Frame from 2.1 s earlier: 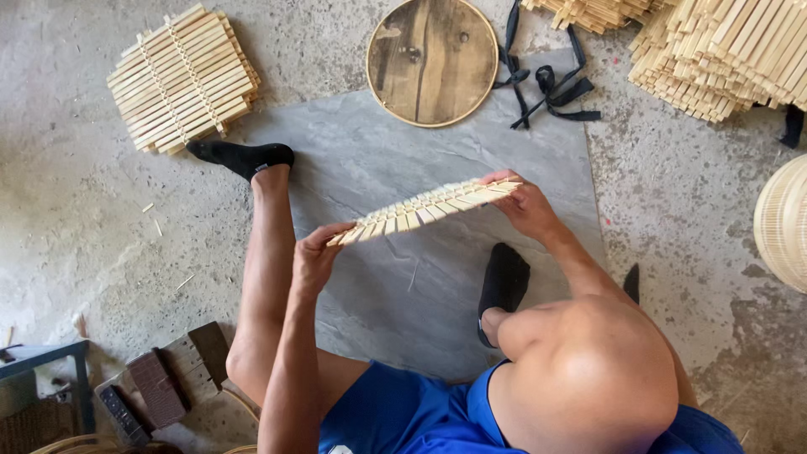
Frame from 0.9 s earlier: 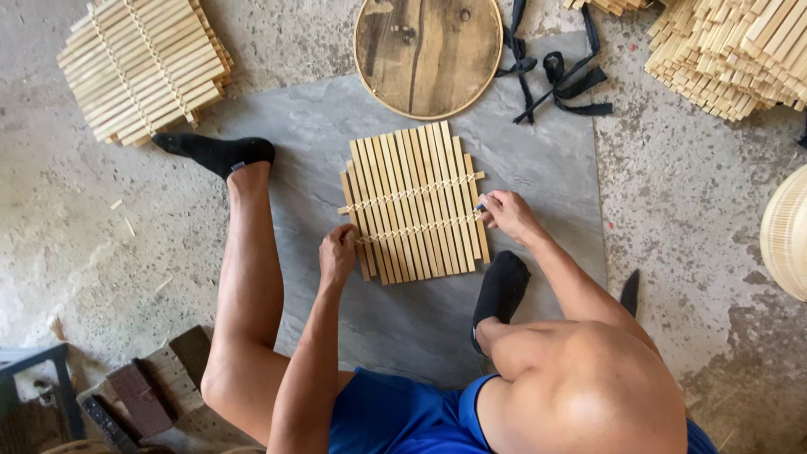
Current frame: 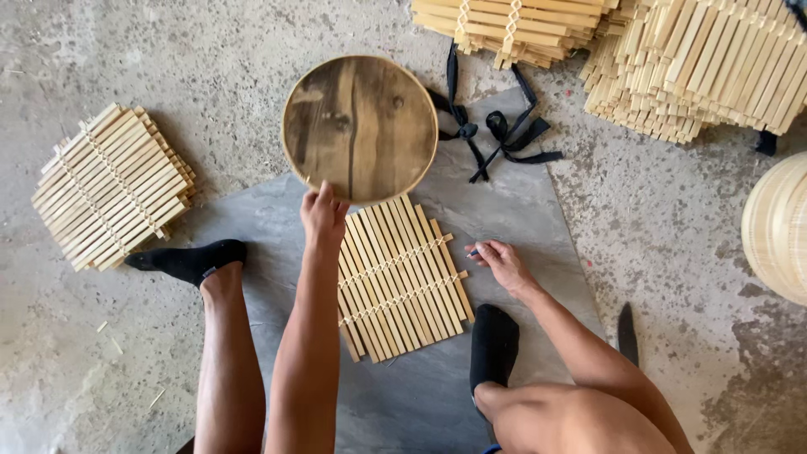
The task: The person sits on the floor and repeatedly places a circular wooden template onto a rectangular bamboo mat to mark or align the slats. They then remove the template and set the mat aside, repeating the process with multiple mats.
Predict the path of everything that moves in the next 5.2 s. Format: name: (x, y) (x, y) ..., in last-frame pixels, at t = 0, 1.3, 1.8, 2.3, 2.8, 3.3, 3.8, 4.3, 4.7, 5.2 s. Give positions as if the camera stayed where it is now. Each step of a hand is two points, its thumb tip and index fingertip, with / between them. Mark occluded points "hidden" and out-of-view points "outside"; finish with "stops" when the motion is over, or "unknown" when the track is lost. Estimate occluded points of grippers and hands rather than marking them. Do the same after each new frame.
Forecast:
round wooden template: (359, 130) (405, 270) (403, 269) (401, 271) (394, 273) (401, 273) (396, 268) (392, 273) (390, 263) (395, 266)
small blue marking pen: (473, 253) (478, 269) (476, 266) (477, 267) (471, 268) (490, 265) (485, 260) (481, 262) (480, 253) (481, 261)
left hand: (325, 183)/(326, 183) (385, 334)/(384, 331) (344, 335)/(342, 339) (342, 321)/(341, 321) (341, 324)/(341, 324) (340, 324)/(343, 324) (338, 317)/(339, 315) (338, 319)/(340, 318) (343, 318)/(344, 317) (347, 316)/(348, 313)
right hand: (480, 244)/(470, 248) (483, 260)/(475, 263) (482, 257)/(475, 259) (483, 258)/(473, 262) (479, 259)/(468, 263) (491, 255)/(486, 264) (487, 249)/(482, 257) stops

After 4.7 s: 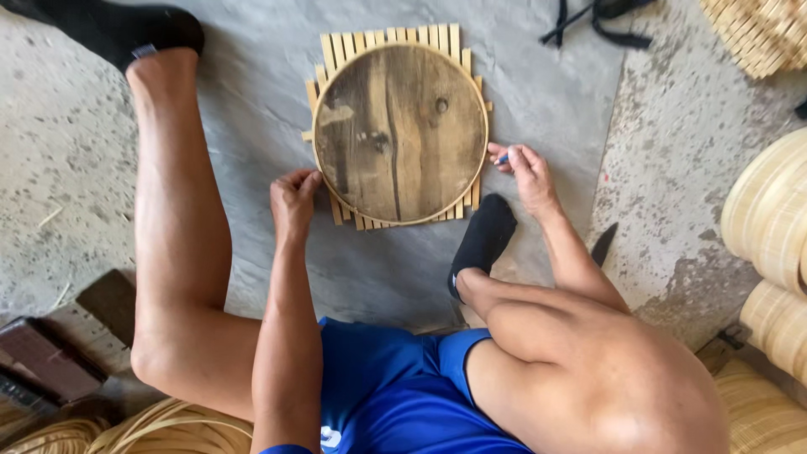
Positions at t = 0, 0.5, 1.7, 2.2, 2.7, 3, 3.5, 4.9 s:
small blue marking pen: (502, 159) (505, 169) (356, 114) hidden hidden hidden (440, 58) (488, 181)
left hand: (318, 179)/(316, 178) (322, 178)/(321, 175) (394, 161)/(385, 118) (395, 156)/(394, 114) (396, 153)/(388, 111) (396, 159)/(391, 115) (401, 170)/(394, 123) (394, 154)/(387, 109)
right hand: (512, 155)/(501, 163) (519, 159)/(503, 168) (367, 114)/(358, 105) (292, 123)/(293, 124) (315, 87)/(307, 89) (348, 58)/(343, 55) (443, 61)/(445, 54) (493, 186)/(492, 178)

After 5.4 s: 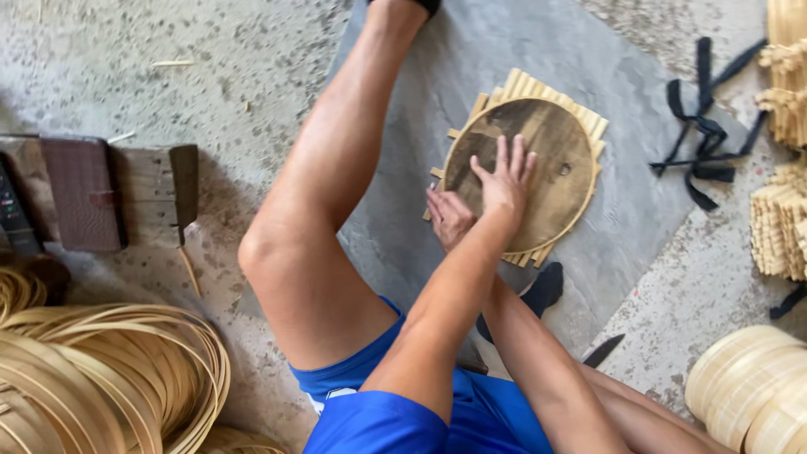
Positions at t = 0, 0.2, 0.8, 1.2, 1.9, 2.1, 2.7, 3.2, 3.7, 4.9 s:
round wooden template: (518, 175) (519, 169) (523, 165) (517, 165) (511, 171) (511, 170) (520, 165) (542, 178) (613, 88) outside
small blue marking pen: (432, 188) (433, 189) (437, 191) (436, 205) (481, 257) (510, 260) (620, 222) (601, 234) (609, 225) hidden
left hand: (512, 188)/(533, 149) (513, 186)/(533, 147) (499, 196)/(536, 141) (510, 184)/(532, 142) (508, 190)/(531, 150) (508, 192)/(532, 151) (496, 211)/(534, 151) (475, 143)/(460, 124) (519, 57)/(512, 69) (454, 117)/(442, 108)
right hand: (432, 205)/(431, 190) (430, 186)/(431, 175) (431, 201)/(432, 193) (431, 217)/(433, 210) (487, 272)/(482, 264) (516, 275)/(511, 268) (630, 231)/(619, 222) (607, 237)/(599, 235) (612, 227)/(606, 222) (576, 217)/(570, 213)

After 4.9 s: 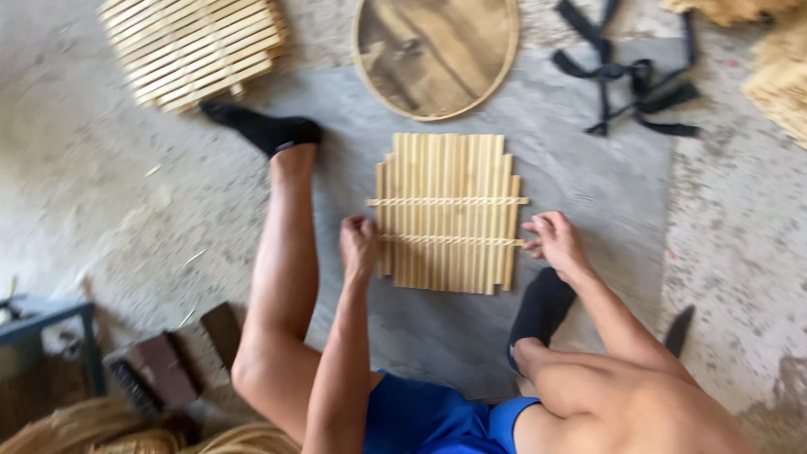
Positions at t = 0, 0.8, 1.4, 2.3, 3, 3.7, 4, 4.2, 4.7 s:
bamboo slat mat: (446, 213) (195, 4) (146, 15) outside stops
bamboo slat mat: hidden outside outside outside (450, 227) (447, 201) (438, 194) (432, 189) (436, 200)
small blue marking pen: hidden (552, 221) (554, 231) (619, 242) hidden hidden hidden hidden hidden
left hand: (366, 220)/(359, 217) (198, 79)/(199, 82) (188, 74)/(186, 76) outside (387, 258)/(392, 246) (379, 238)/(378, 241) (365, 217)/(364, 209) (360, 212)/(366, 204) (364, 98)/(368, 96)
right hand: (537, 220)/(533, 218) (554, 223)/(545, 223) (559, 232)/(551, 233) (617, 245)/(616, 239) (571, 249)/(566, 240) (529, 229)/(527, 225) (513, 213)/(512, 211) (508, 200)/(505, 201) (530, 201)/(521, 202)

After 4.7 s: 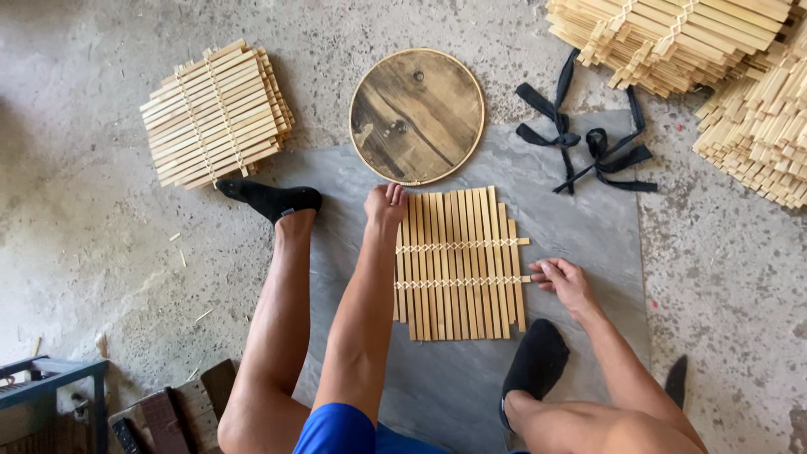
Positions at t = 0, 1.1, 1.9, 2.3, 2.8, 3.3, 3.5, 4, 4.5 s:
round wooden template: (416, 116) (471, 272) (479, 277) (478, 276) (480, 276) (477, 274) (474, 272) (473, 269) (475, 264)
small blue marking pen: hidden (539, 279) (545, 283) (545, 284) (548, 286) (551, 285) (550, 280) (569, 280) (580, 272)
left hand: (381, 185)/(385, 182) (393, 296)/(396, 292) (405, 304)/(399, 302) (400, 302)/(397, 303) (402, 302)/(401, 304) (397, 301)/(396, 306) (398, 302)/(398, 305) (411, 305)/(411, 308) (396, 298)/(401, 300)
right hand: (544, 266)/(536, 267) (545, 283)/(539, 283) (549, 289)/(542, 287) (550, 288)/(543, 289) (554, 289)/(547, 289) (562, 285)/(553, 285) (564, 281)/(555, 280) (571, 277)/(565, 278) (582, 271)/(576, 271)

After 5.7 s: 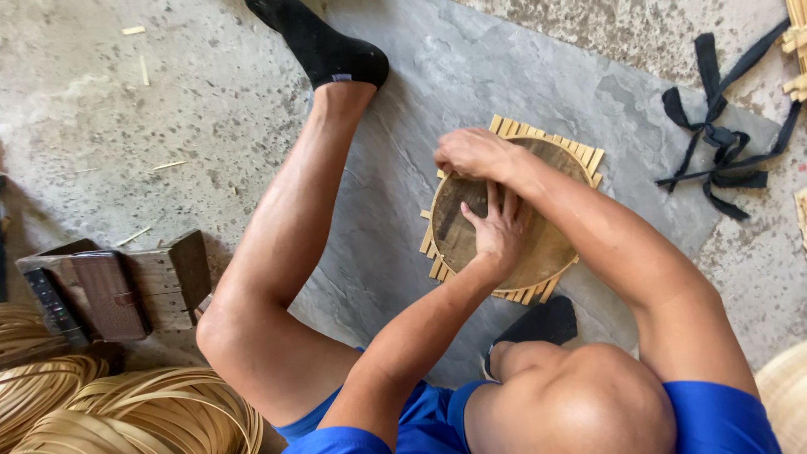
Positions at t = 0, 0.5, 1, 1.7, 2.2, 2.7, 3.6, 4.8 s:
round wooden template: (512, 213) (517, 222) (521, 229) (524, 229) (526, 224) (517, 215) (517, 204) (517, 199)
small blue marking pen: hidden hidden hidden (607, 241) (594, 284) hidden hidden hidden
left hand: (518, 230)/(526, 196) (519, 233)/(530, 193) (517, 243)/(536, 202) (516, 267)/(541, 202) (517, 265)/(542, 199) (511, 223)/(530, 183) (519, 222)/(536, 175) (515, 215)/(537, 171)
right hand: (448, 165)/(443, 164) (484, 149)/(479, 147) (581, 163)/(582, 160) (608, 244)/(610, 242) (591, 289)/(594, 285) (482, 313)/(473, 291) (436, 262)/(428, 251) (481, 292)/(475, 282)

